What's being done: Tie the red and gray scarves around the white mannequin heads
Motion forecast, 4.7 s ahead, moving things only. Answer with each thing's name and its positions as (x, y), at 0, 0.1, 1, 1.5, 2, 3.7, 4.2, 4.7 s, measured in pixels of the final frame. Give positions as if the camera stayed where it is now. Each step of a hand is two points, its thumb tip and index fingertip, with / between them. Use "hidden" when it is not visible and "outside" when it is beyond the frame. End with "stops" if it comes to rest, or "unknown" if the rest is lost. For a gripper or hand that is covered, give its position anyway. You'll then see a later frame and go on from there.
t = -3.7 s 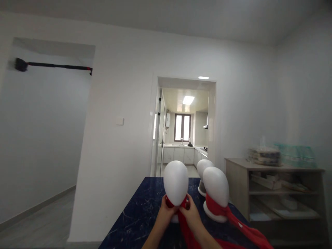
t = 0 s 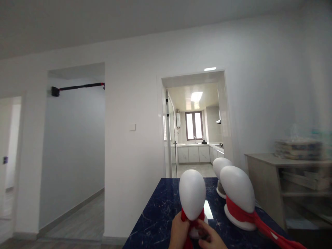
white mannequin head: (192, 195) (192, 195) (192, 195) (192, 195) (192, 195) (192, 195) (192, 195) (195, 203)
deep red scarf: (189, 227) (190, 227) (190, 225) (190, 225) (191, 222) (199, 225) outside outside
right hand: (201, 244)/(195, 220) (200, 243)/(194, 220) (202, 245)/(194, 217) (198, 244)/(193, 217) (200, 243)/(192, 218) (224, 215)/(219, 208) (221, 218)/(217, 215) (207, 240)/(199, 235)

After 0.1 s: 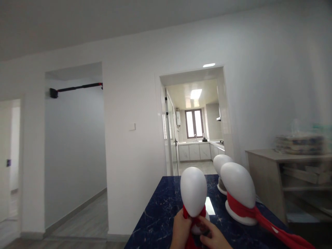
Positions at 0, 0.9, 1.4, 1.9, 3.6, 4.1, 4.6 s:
white mannequin head: (193, 193) (193, 193) (193, 193) (193, 193) (193, 193) (193, 193) (195, 202)
deep red scarf: (190, 225) (190, 224) (190, 224) (191, 221) (200, 223) outside outside
right hand: (201, 241)/(195, 219) (202, 243)/(194, 216) (199, 243)/(193, 216) (200, 241)/(192, 217) (224, 214)/(219, 206) (221, 216)/(217, 214) (208, 238)/(200, 234)

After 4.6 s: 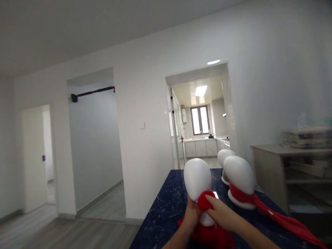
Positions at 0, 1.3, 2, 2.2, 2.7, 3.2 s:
white mannequin head: (198, 183) (169, 170) stops
deep red scarf: (205, 232) hidden (221, 220) (220, 214) (195, 213) (189, 201)
left hand: (208, 204)/(198, 188) (174, 180)/(167, 175) (222, 236)/(210, 191) (231, 194)/(227, 183) (199, 182)/(200, 188) (202, 194)/(198, 188)

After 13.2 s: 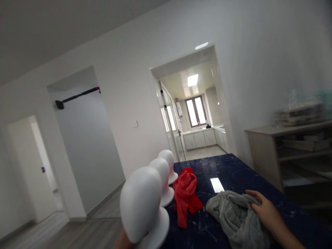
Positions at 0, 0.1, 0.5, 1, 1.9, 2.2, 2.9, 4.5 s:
gray scarf: (236, 217) (236, 217) (236, 212) (240, 184) (222, 201) (225, 185) (215, 190) (190, 184)
right hand: (251, 203)/(246, 192) (251, 202)/(246, 192) (248, 190)/(244, 180) (224, 152)/(218, 141) (252, 206)/(242, 198) (258, 177)/(261, 188) (256, 217)/(238, 202) (220, 194)/(215, 193)

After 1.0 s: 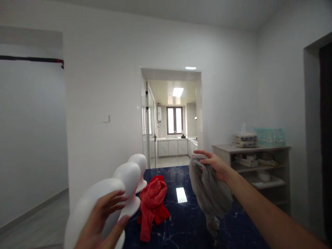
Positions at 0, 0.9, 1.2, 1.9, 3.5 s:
gray scarf: (209, 190) (194, 207) (197, 192) (188, 197) (160, 194)
right hand: (200, 163)/(195, 152) (215, 209)/(208, 204) (221, 184)/(222, 194) (217, 220)/(204, 208) (187, 203)/(183, 203)

